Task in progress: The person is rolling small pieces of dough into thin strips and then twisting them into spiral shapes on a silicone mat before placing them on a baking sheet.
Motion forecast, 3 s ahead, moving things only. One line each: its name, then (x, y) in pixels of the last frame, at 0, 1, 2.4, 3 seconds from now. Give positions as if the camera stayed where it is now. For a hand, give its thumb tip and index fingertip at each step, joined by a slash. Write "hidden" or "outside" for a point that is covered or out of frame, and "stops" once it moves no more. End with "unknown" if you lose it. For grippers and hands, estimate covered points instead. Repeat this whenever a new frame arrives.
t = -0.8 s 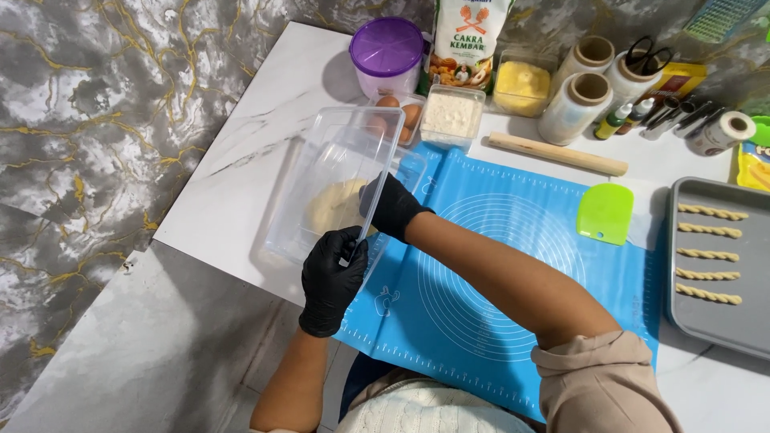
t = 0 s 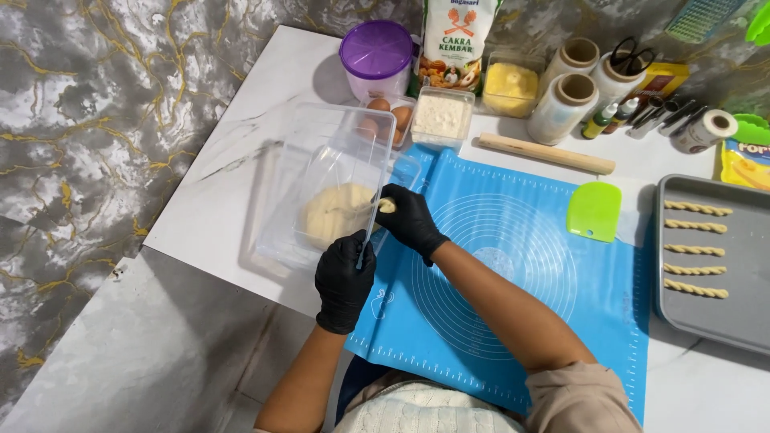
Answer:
clear plastic container lid: (327, 184) (324, 198) (344, 214) (356, 219)
small piece of dough: (386, 206) (421, 238) (509, 265) (530, 262)
left hand: (365, 243)/(363, 236) (364, 244)/(363, 236) (375, 272)/(373, 260) (467, 283)/(474, 258)
right hand: (368, 213)/(376, 197) (414, 238)/(413, 229) (495, 262)/(496, 251) (530, 278)/(533, 248)

